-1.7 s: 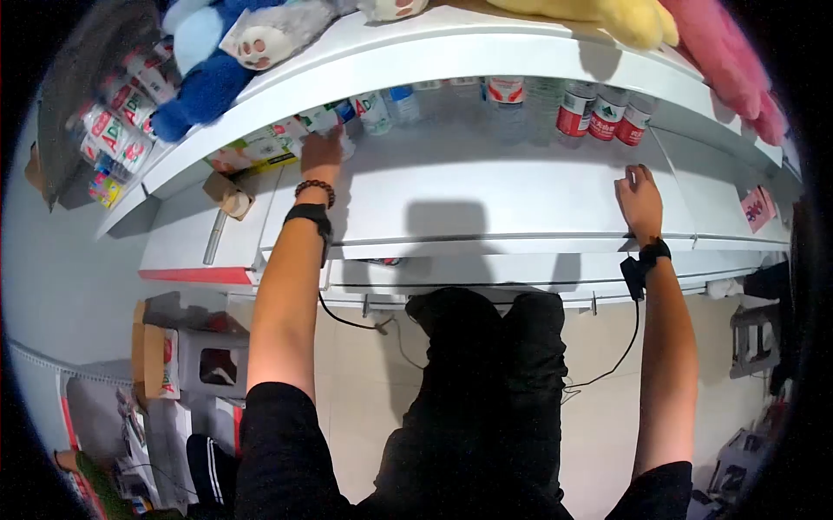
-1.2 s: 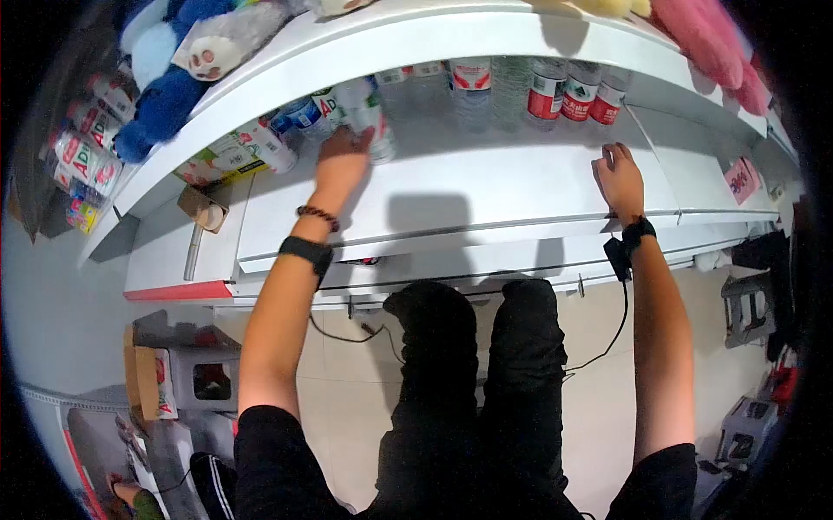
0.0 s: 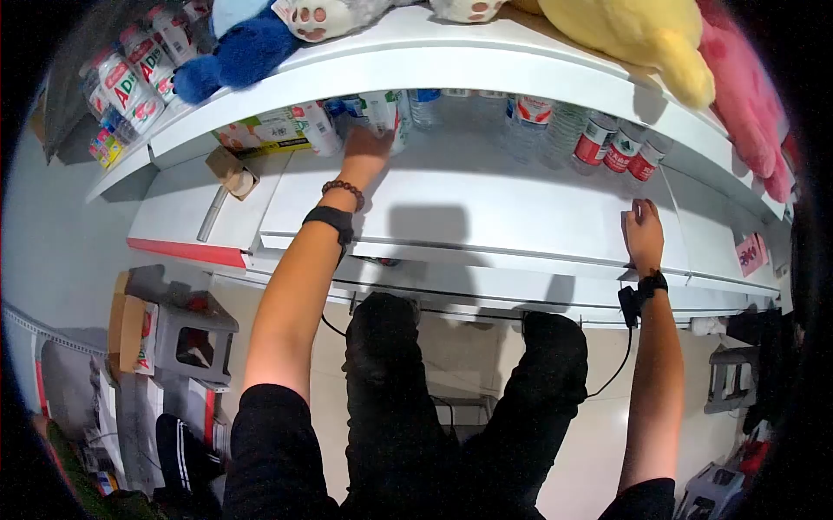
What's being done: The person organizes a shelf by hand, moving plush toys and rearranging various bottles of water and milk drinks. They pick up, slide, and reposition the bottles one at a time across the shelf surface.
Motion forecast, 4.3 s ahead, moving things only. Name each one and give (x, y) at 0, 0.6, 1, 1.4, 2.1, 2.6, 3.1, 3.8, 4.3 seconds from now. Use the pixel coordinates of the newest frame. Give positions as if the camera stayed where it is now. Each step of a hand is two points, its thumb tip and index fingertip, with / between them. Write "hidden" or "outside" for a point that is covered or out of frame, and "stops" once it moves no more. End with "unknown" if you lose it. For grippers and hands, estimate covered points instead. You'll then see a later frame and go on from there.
white AD milk bottle with pink cap: (319, 129) (319, 128) (345, 145) (372, 134) stops
clear water bottle with red and white label: (527, 125) (527, 125) (527, 125) (527, 125) (527, 125) (527, 125) (527, 125) (527, 108) (553, 128)
left hand: (386, 134)/(368, 131) (325, 142)/(307, 138) (348, 163)/(329, 170) (365, 169)/(358, 172) (342, 184)/(341, 191) (335, 184)/(335, 189) stops
right hand: (633, 210)/(638, 201) (634, 213)/(640, 202) (634, 213)/(639, 205) (633, 212)/(640, 204) (631, 213)/(635, 207) (622, 211)/(629, 187) (577, 144)/(568, 110) (515, 146)/(509, 112) (540, 192)/(547, 165)

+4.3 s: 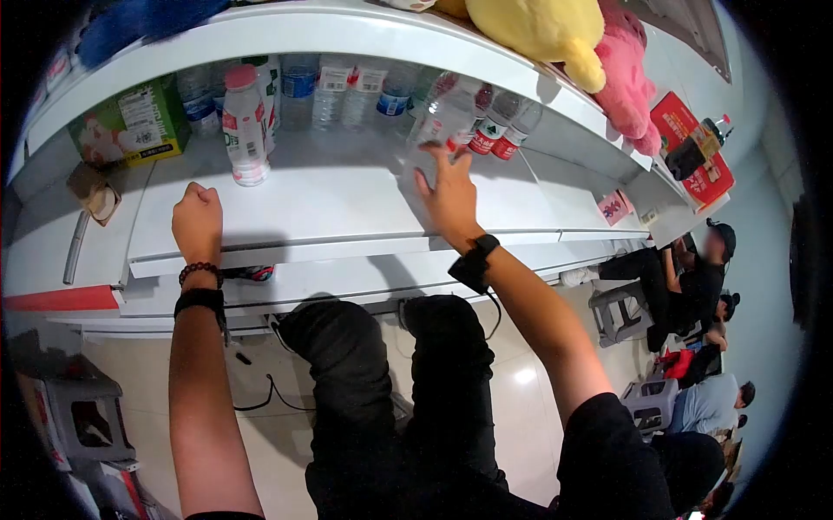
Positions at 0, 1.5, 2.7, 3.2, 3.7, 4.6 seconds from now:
white AD milk bottle with pink cap: (245, 127) (245, 127) (245, 127) (245, 127) (257, 120) (547, 181)
clear water bottle with red and white label: (440, 114) (529, 153) stops
clear ribbed water bottle with red cap: hidden (439, 103) (504, 140) stops
right hand: (422, 175)/(428, 149) (414, 122)/(443, 129) (487, 158)/(508, 164) (334, 179)/(347, 169) (250, 164)/(269, 175) (526, 193)/(549, 193)

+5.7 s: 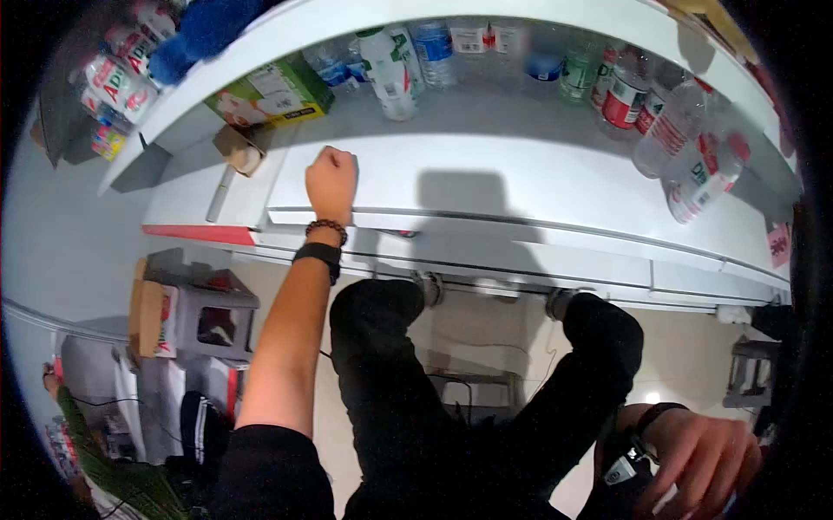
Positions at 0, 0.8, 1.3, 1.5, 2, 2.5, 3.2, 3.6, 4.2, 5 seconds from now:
white AD milk bottle with green cap: (389, 74) (389, 74) (389, 74) (389, 74) (389, 74) (399, 71) (464, 100) (599, 98) (581, 78) (593, 91)
left hand: (340, 151)/(342, 157) (344, 150)/(344, 162) (343, 151)/(343, 159) (339, 152)/(338, 162) (350, 153)/(344, 157) (395, 106)/(359, 94) (451, 131)/(430, 114) (583, 127)/(563, 110) (564, 116)/(552, 90) (576, 177)/(577, 148)

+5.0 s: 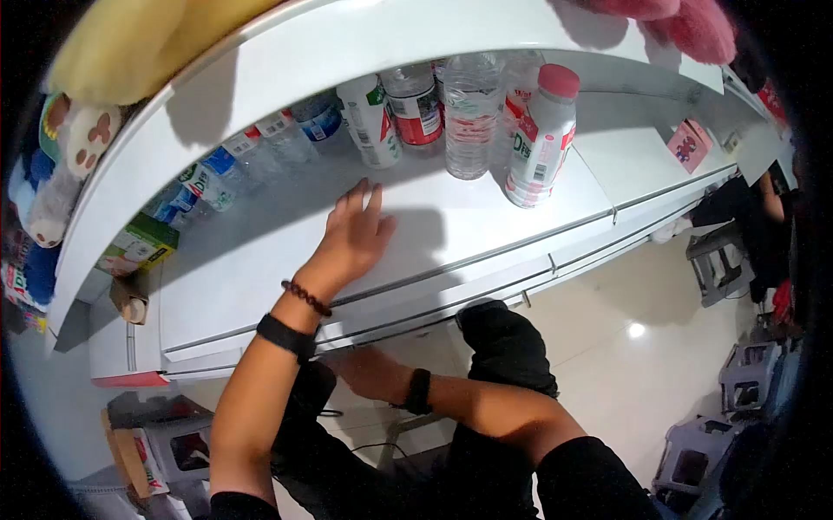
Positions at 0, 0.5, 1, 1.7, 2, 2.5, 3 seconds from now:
left hand: (386, 223)/(378, 191) (383, 244)/(367, 207) (385, 246)/(367, 210) (381, 256)/(364, 220) unknown
right hand: (344, 371)/(343, 365) (329, 388)/(329, 379) (441, 355)/(445, 333) (452, 359)/(464, 347) (457, 354)/(470, 343) (504, 343)/(509, 333) (540, 335)/(539, 332)

